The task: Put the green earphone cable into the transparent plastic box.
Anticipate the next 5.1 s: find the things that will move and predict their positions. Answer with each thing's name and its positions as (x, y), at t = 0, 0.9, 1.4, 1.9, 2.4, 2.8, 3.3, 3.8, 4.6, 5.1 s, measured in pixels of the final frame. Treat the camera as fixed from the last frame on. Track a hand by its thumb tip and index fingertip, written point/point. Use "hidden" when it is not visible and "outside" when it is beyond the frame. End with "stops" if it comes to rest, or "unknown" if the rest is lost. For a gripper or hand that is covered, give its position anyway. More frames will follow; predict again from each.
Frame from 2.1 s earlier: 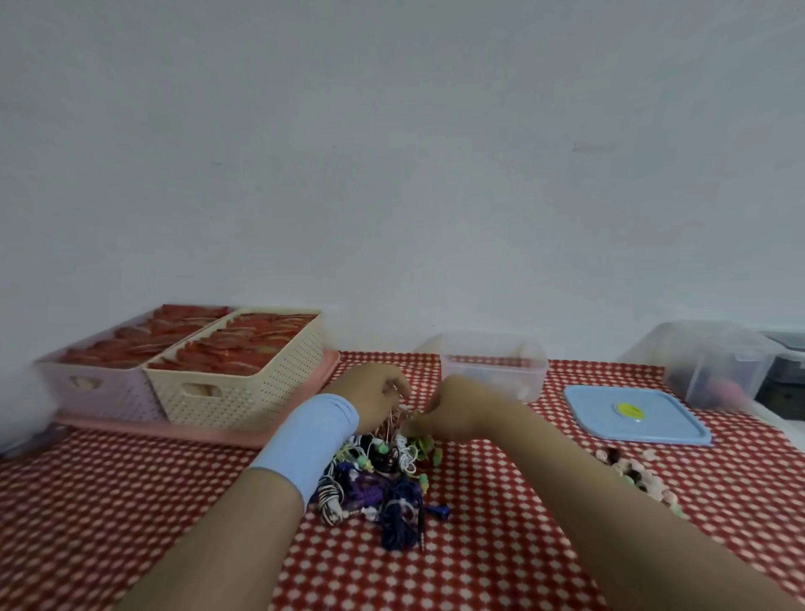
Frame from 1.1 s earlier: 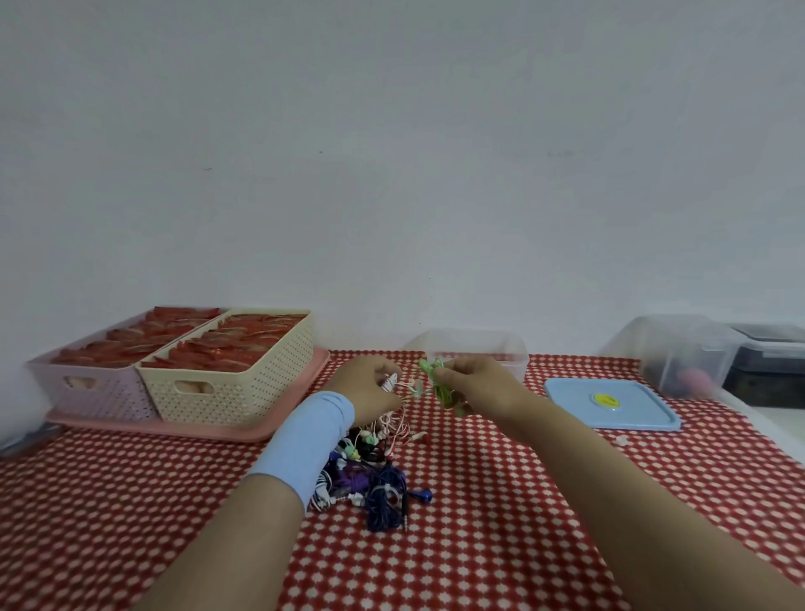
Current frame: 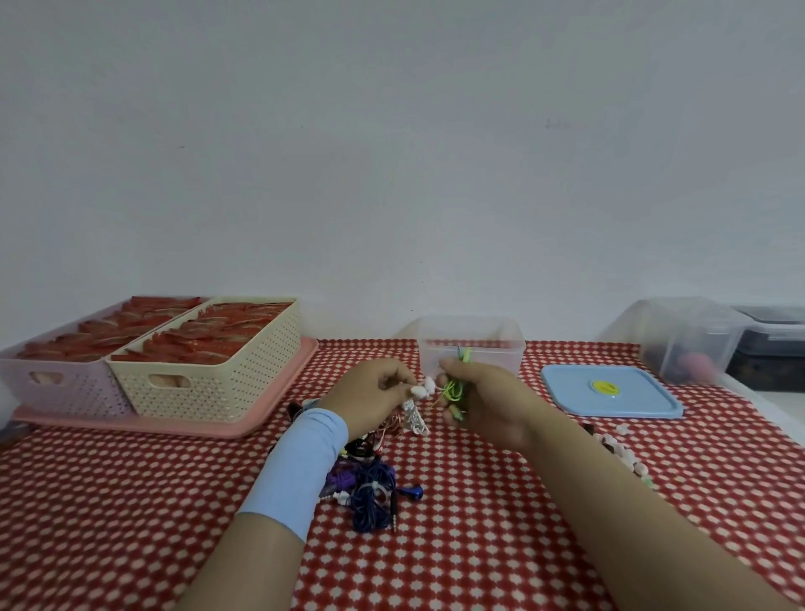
green earphone cable: (454, 391) (479, 388) (495, 438) (532, 457) (511, 450) (505, 448) (507, 457) (503, 462) (496, 463) (494, 469)
white earphone cable: (415, 413) (386, 409) (371, 407) stops
green ear tip: hidden hidden (577, 463) (574, 462) (546, 432) (522, 406) (529, 412) (524, 429) (517, 418) (520, 419)
left hand: (413, 387)/(420, 395) (470, 374)/(476, 351) (464, 408)/(485, 413) (532, 430)/(531, 427) (524, 420)/(525, 406) (509, 412)/(512, 397) (513, 419)/(517, 408) (514, 438)/(514, 422) (508, 425)/(512, 416) (507, 419)/(513, 424)
right hand: (436, 367)/(433, 380) (481, 410)/(453, 394) (551, 413)/(532, 412) (572, 443)/(562, 443) (530, 395)/(525, 396) (522, 404)/(510, 402) (531, 416)/(510, 409) (522, 427)/(511, 428) (519, 416)/(507, 409) (514, 426)/(514, 413)

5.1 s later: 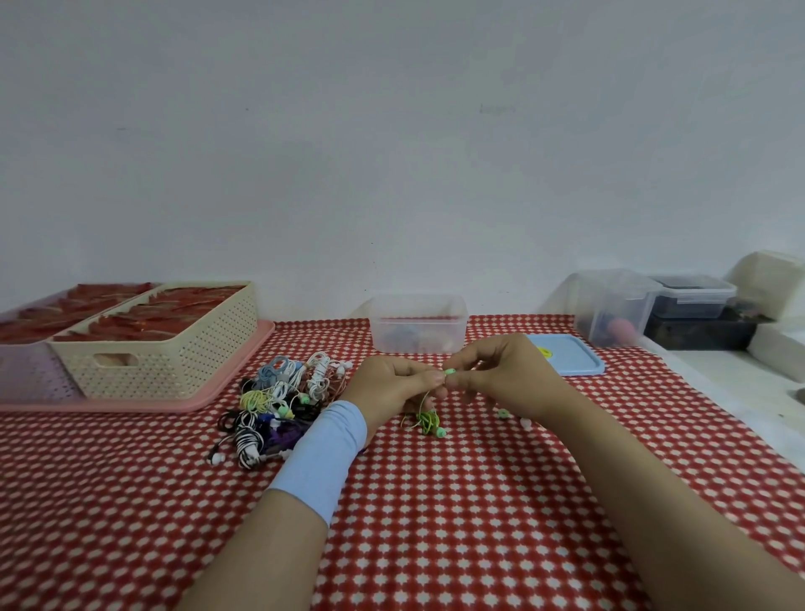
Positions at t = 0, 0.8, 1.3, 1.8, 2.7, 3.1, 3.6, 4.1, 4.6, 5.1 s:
green ear tip: (449, 373) (449, 373) (450, 380) (445, 371) (453, 372) (443, 374) (434, 394) hidden hidden hidden
green ear tip: (503, 413) (503, 413) (503, 413) (503, 413) hidden hidden hidden (469, 395) (465, 362) (454, 353)
left hand: (441, 377)/(446, 380) (438, 380)/(449, 375) (442, 386)/(449, 381) (444, 379)/(444, 365) (445, 380)/(449, 367) (435, 377)/(437, 370) (436, 374)/(438, 376) (448, 424)/(457, 417) (428, 354)/(449, 348) (438, 362)/(449, 353)
right hand: (446, 381)/(446, 370) (450, 367)/(439, 371) (448, 378)/(438, 381) (449, 373)/(444, 367) (454, 374)/(440, 376) (446, 367)/(443, 374) (494, 418)/(487, 415) (464, 379)/(461, 389) (468, 354)/(460, 354) (458, 353)/(449, 350)

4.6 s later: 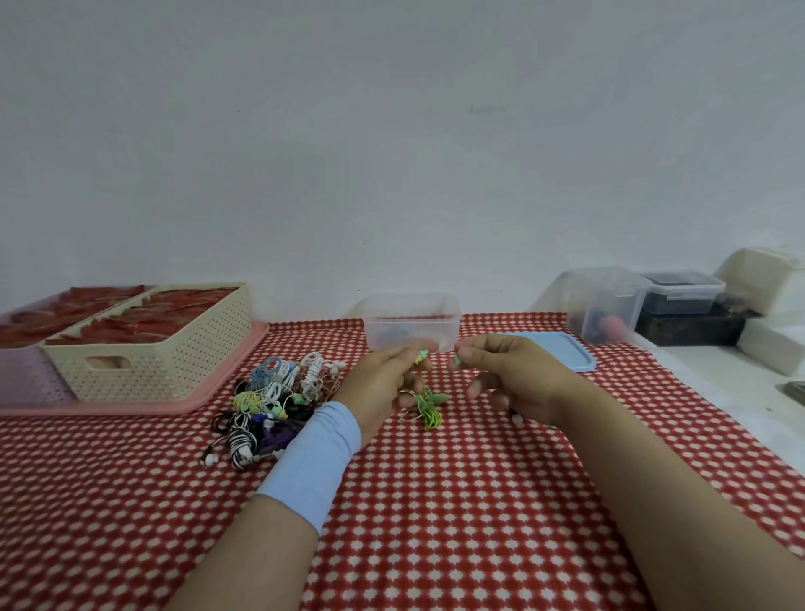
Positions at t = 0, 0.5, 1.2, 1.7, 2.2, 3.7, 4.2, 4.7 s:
green ear tip: (457, 360) (445, 352) (439, 366) (436, 361) (437, 366) stops
left hand: (420, 353)/(441, 346) (430, 361)/(440, 352) (432, 366)/(442, 373) (429, 361)/(438, 364) (432, 368)/(436, 371) (433, 372)/(441, 378) (430, 370)/(435, 367) (426, 372)/(435, 371)
right hand: (459, 353)/(452, 353) (449, 351)/(440, 349) (443, 365)/(425, 366) (442, 356)/(434, 352) (438, 372)/(435, 363) (439, 377)/(426, 370) (441, 373)/(435, 361) (441, 363)/(432, 361)

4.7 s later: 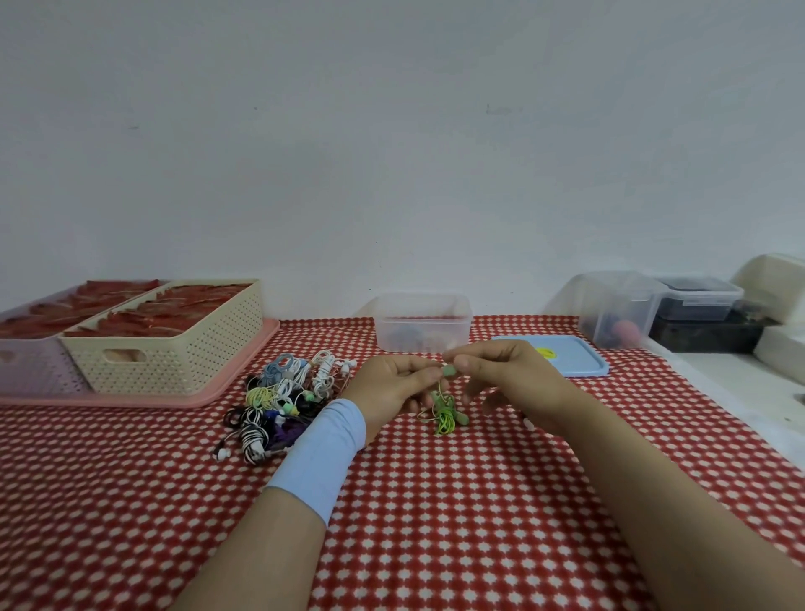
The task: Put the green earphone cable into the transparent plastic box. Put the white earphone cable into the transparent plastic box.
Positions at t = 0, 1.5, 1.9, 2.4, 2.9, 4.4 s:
green earphone cable: (444, 412) (441, 389) (435, 299) (399, 314) stops
white earphone cable: (323, 374) (323, 374) (323, 374) (323, 374) (323, 374) (455, 398)
left hand: (438, 373)/(447, 372) (437, 394)/(438, 397) (422, 300)/(423, 290) (382, 301)/(388, 290) (346, 323)/(351, 320) (437, 382)/(439, 384)
right hand: (454, 364)/(445, 361) (447, 395)/(435, 358) (432, 313)/(432, 301) (406, 315)/(402, 293) (358, 331)/(349, 332) (508, 364)/(494, 359)

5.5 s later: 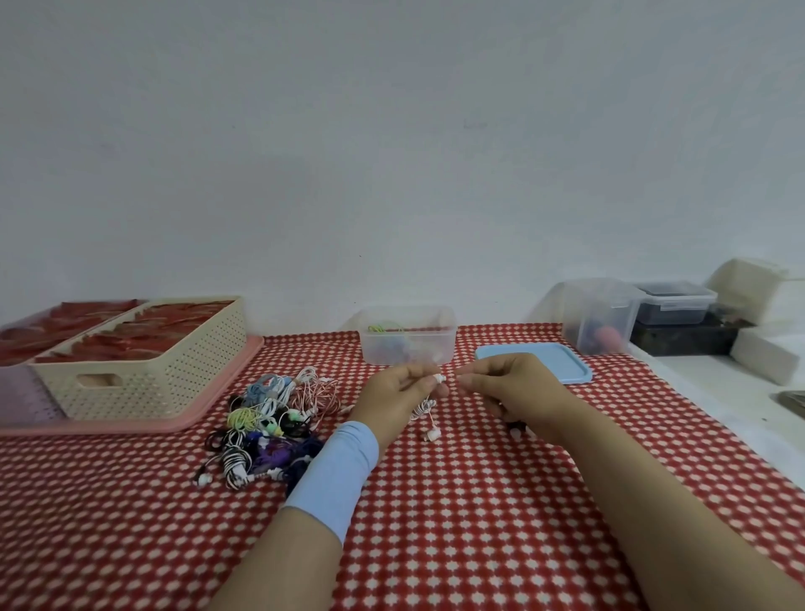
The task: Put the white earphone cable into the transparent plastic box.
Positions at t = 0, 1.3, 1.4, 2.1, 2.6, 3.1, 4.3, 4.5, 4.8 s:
white earphone cable: (425, 409) (426, 421) (426, 422) (425, 420) (430, 419) (431, 423) (441, 424) stops
left hand: (434, 377)/(442, 371) (445, 382)/(455, 387) (447, 381)/(456, 389) (445, 380)/(455, 382) (447, 382)/(453, 382) (448, 385)/(451, 380) (450, 378)/(456, 379) (456, 381)/(457, 383) (447, 382)/(449, 381)
right hand: (461, 379)/(457, 380) (452, 383)/(442, 381) (453, 383)/(443, 381) (455, 376)/(448, 372) (452, 383)/(451, 376) (451, 380)/(447, 371) (460, 372)/(451, 365) (457, 392)/(450, 373) (480, 372)/(474, 362)

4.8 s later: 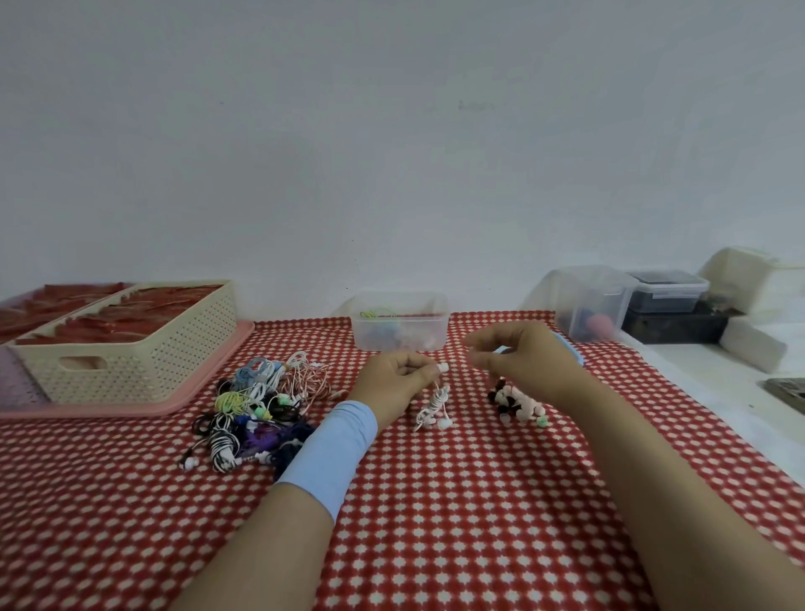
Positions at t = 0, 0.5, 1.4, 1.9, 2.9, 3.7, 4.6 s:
white earphone cable: (434, 406) (423, 403) (445, 394) (437, 400) (439, 417) stops
white ear tip: (443, 367) (424, 380) hidden hidden hidden hidden hidden
white ear tip: hidden hidden hidden (467, 367) (448, 365) stops
left hand: (438, 367)/(440, 366) (416, 371)/(419, 375) (444, 379)/(446, 385) (445, 382)/(447, 376) (444, 368)/(452, 359) (440, 368)/(445, 361) (438, 370)/(441, 367)
right hand: (471, 357)/(465, 347) (495, 392)/(492, 393) (470, 370)/(466, 369) (466, 364)/(464, 368) (453, 359)/(446, 367) (446, 357)/(440, 358) (448, 370)/(443, 363)

